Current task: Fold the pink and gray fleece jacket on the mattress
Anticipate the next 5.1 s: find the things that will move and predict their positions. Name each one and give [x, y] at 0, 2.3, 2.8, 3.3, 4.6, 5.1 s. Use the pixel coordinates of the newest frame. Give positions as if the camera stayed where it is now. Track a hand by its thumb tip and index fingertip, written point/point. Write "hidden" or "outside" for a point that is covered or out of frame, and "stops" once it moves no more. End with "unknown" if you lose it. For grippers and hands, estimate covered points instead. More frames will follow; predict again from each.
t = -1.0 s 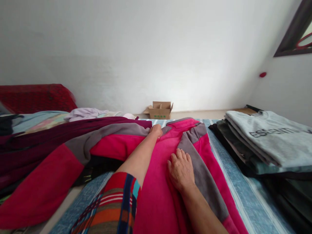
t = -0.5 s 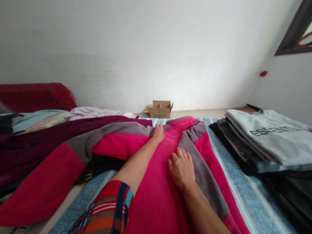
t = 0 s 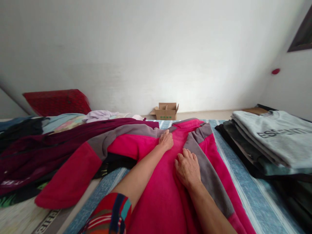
pink and gray fleece jacket: hidden [176, 195] [182, 199] [173, 205] [204, 204] [201, 198]
right hand: [177, 160]/[178, 158] [171, 156]/[163, 159] [168, 165]/[164, 162] [175, 149]/[171, 146] [236, 126]/[229, 126] [223, 157]/[219, 160]

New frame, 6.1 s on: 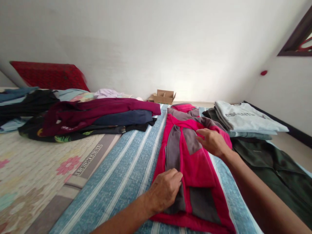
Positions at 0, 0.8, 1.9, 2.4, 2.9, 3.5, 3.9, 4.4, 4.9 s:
left hand: [180, 181]/[182, 185] [175, 218]/[180, 196] [174, 212]/[179, 196] [175, 211]/[178, 195] [174, 212]/[178, 196] [172, 216]/[180, 208] [172, 218]/[178, 215] [172, 220]/[179, 222] [161, 192]/[166, 187]
right hand: [198, 136]/[195, 134] [210, 175]/[211, 166] [197, 179]/[188, 177] [191, 180]/[185, 180] [191, 180]/[185, 181] [209, 185]/[203, 178] [186, 187]/[179, 184] [191, 188]/[178, 182] [193, 193]/[183, 188]

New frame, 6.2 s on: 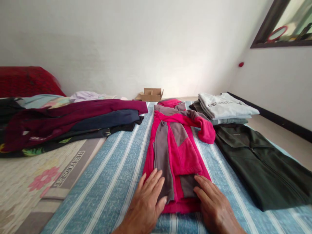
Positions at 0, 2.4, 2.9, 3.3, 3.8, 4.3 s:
pink and gray fleece jacket: [175, 146] [168, 146] [167, 144] [167, 143] [167, 143] [173, 145]
right hand: [204, 198]/[193, 191] [163, 126]/[163, 127] unknown

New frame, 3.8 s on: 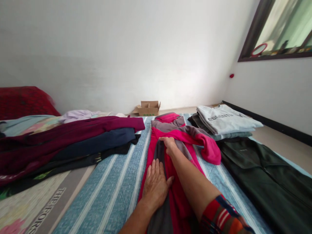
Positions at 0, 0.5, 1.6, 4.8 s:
pink and gray fleece jacket: [170, 166] [177, 171] [180, 168] [181, 175]
left hand: [171, 177]/[162, 164] [183, 164]/[184, 160] [183, 169]/[183, 172] [212, 197]/[204, 193]
right hand: [160, 136]/[161, 137] [198, 156]/[198, 157] [197, 167]/[198, 166] [205, 173]/[207, 174]

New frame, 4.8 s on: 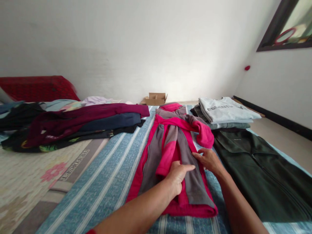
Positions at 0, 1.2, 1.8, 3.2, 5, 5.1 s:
pink and gray fleece jacket: [173, 151] [171, 152] [169, 152] [168, 145] [170, 139] [174, 140]
left hand: [194, 167]/[188, 164] [189, 190]/[186, 184] [189, 228]/outside [153, 141]/[153, 133] [158, 123]/[156, 125] unknown
right hand: [193, 152]/[196, 155] [178, 159]/[181, 150] [181, 165]/[182, 155] [175, 152]/[175, 154] [154, 113]/[157, 113] [156, 113]/[157, 113]

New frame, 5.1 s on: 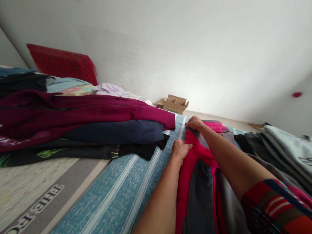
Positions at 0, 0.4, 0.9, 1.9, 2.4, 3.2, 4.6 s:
pink and gray fleece jacket: [211, 182] [210, 182] [210, 182] [210, 182] [210, 183] [211, 182] [220, 197]
right hand: [186, 126]/[189, 126] [188, 123]/[190, 124] [191, 118]/[191, 119] [193, 123]/[189, 120] [187, 129]/[185, 131] [197, 132]/[194, 132] outside

